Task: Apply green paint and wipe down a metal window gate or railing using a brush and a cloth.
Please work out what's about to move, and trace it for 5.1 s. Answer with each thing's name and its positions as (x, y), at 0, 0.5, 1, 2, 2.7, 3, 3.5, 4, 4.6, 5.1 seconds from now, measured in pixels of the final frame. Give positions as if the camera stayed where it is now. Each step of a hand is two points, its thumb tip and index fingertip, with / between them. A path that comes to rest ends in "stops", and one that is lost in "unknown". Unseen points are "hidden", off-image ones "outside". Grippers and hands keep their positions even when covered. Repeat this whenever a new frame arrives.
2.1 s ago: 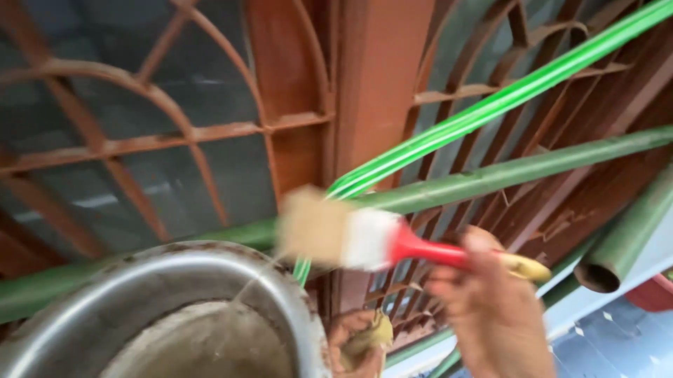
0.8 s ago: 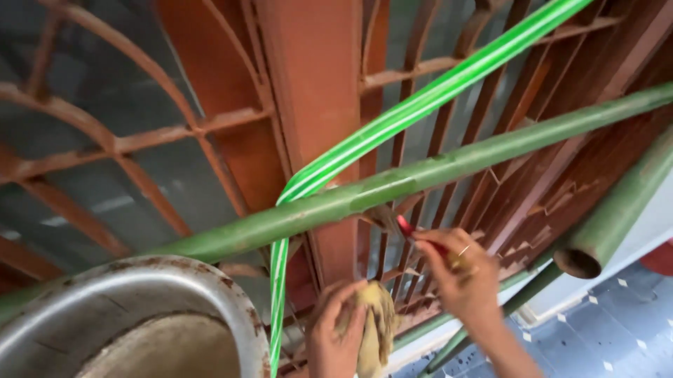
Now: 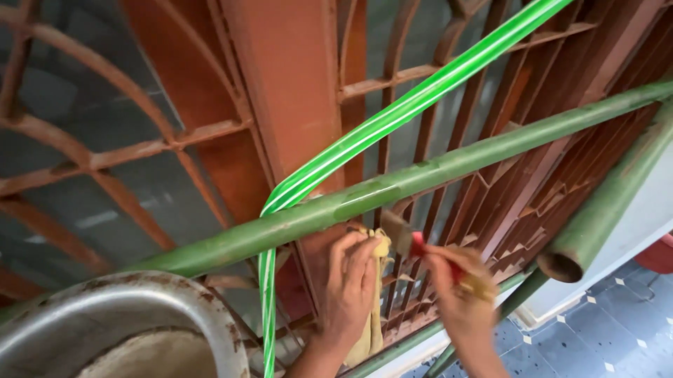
red-handled paintbrush: (421, 246) (408, 250) (402, 254) (444, 257) (343, 251) (346, 255) (453, 257) (455, 222) (483, 224) (469, 214)
yellow cloth: (371, 294) (371, 299) (371, 302) (369, 306) (383, 287) (390, 278) (402, 261) (396, 248) (406, 255) (420, 258)
left hand: (372, 261)/(372, 238) (363, 272)/(370, 250) (369, 271)/(372, 252) (358, 303)/(357, 292) (343, 295)/(339, 278) (357, 280)/(348, 265) (377, 222)/(359, 203) (370, 206)/(357, 182) (395, 214)/(387, 204) (405, 221)/(399, 211)
right hand: (432, 261)/(431, 255) (405, 246)/(406, 234) (401, 251)/(399, 240) (440, 264)/(444, 257) (349, 274)/(357, 247) (349, 283)/(351, 252) (441, 266)/(452, 265) (440, 219)/(442, 209) (472, 234)/(472, 226) (454, 215)/(456, 211)

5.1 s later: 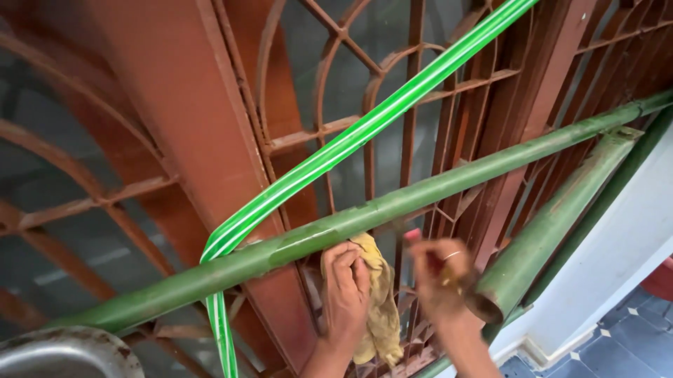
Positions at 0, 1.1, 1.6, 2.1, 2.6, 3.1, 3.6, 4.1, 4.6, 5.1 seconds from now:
red-handled paintbrush: (425, 252) (461, 303) outside (399, 301) (414, 240) (473, 223) (455, 214) (467, 214) (462, 206) (448, 213)
yellow cloth: (376, 299) hidden outside (344, 326) (349, 326) (349, 316) (346, 317) (351, 310) (361, 318) (368, 315)
right hand: (410, 253)/(412, 249) (409, 350)/(407, 342) outside (394, 307)/(401, 294) (399, 236)/(404, 230) (457, 223)/(466, 220) (446, 209)/(452, 211) (463, 220)/(470, 214) (455, 217)/(460, 213) (449, 224)/(454, 219)

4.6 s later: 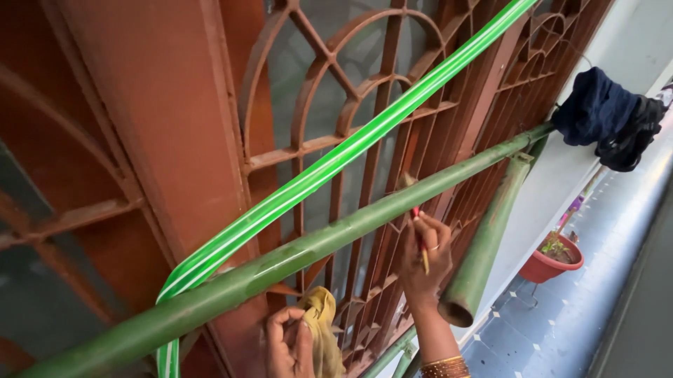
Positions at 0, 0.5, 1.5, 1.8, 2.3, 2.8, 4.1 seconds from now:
red-handled paintbrush: (415, 217) (404, 224) (452, 207) (441, 220) (419, 225) (426, 241) (393, 250)
yellow cloth: (321, 331) (328, 327) (313, 324) (323, 321) (331, 329) (322, 331) (313, 342)
left hand: (302, 326)/(298, 313) (309, 323)/(305, 309) (296, 326)/(288, 316) (305, 322)/(299, 310) (313, 325)/(311, 314) (306, 327)/(304, 317) (299, 339)/(297, 329)
right hand: (410, 227)/(414, 223) (406, 234)/(410, 229) (452, 205)/(449, 201) (438, 225)/(440, 224) (427, 224)/(430, 226) (420, 240)/(426, 239) (390, 265)/(393, 263)

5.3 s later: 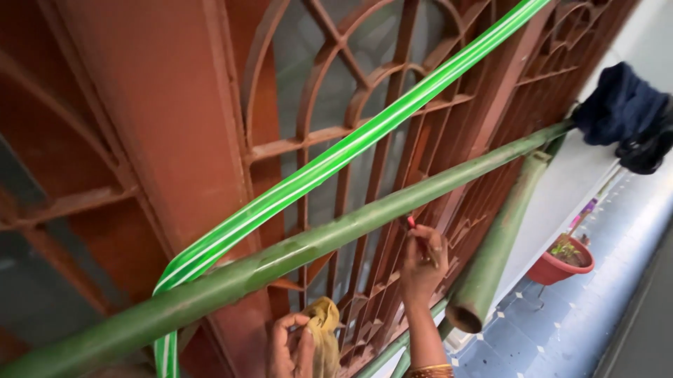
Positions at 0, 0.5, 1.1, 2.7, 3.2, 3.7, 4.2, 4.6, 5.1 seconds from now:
red-handled paintbrush: (413, 227) (423, 241) (458, 212) outside outside outside (575, 166) (488, 139) (476, 140)
yellow cloth: (323, 334) (321, 329) (316, 327) hidden hidden hidden (338, 333) (346, 325) (334, 327)
right hand: (419, 235)/(420, 234) (421, 242)/(424, 241) (453, 218)/(457, 217) outside outside outside (599, 173)/(599, 165) (491, 132)/(494, 124) (461, 143)/(463, 138)

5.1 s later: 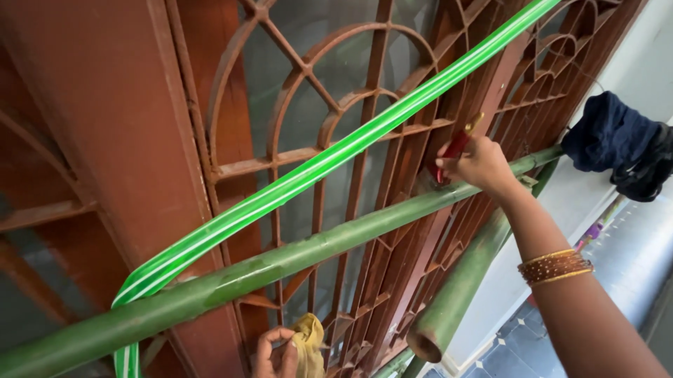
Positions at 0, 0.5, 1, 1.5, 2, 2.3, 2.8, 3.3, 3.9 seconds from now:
red-handled paintbrush: (449, 159) (608, 281) (428, 233) (419, 251) (429, 239) (430, 247) (431, 274) (400, 276) (466, 263)
yellow cloth: (308, 344) (315, 351) (317, 353) (304, 354) (313, 353) (313, 351) (312, 356) (299, 362) (300, 356)
right hand: (434, 161)/(437, 157) (611, 284)/(619, 288) (436, 243)/(445, 236) (426, 251)/(430, 245) (441, 248)/(442, 242) (432, 248)/(437, 245) (429, 287)/(430, 279) (405, 294)/(404, 291) (455, 284)/(455, 276)

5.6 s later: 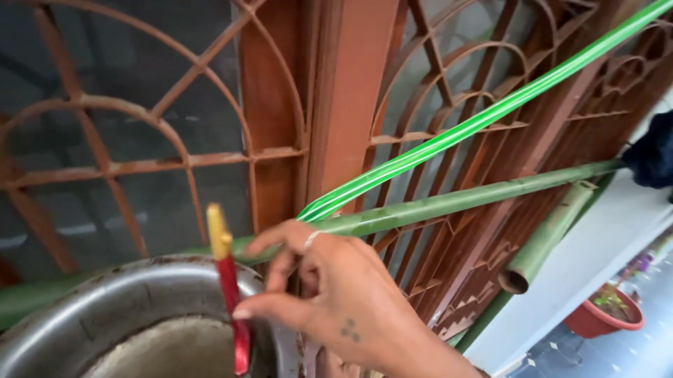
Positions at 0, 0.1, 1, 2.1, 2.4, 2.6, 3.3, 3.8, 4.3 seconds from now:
red-handled paintbrush: (239, 325) (198, 289) stops
yellow cloth: hidden hidden (429, 292) (392, 288) (383, 277) (388, 272) (385, 284) (377, 296) (377, 291)
right hand: (256, 315)/(268, 269) (297, 294)/(305, 251) (424, 242)/(433, 226) (400, 244)/(403, 227) (395, 237)/(394, 214) (390, 238)/(390, 208) (396, 257)/(402, 239) (382, 243)/(391, 231) (392, 235)/(400, 229)

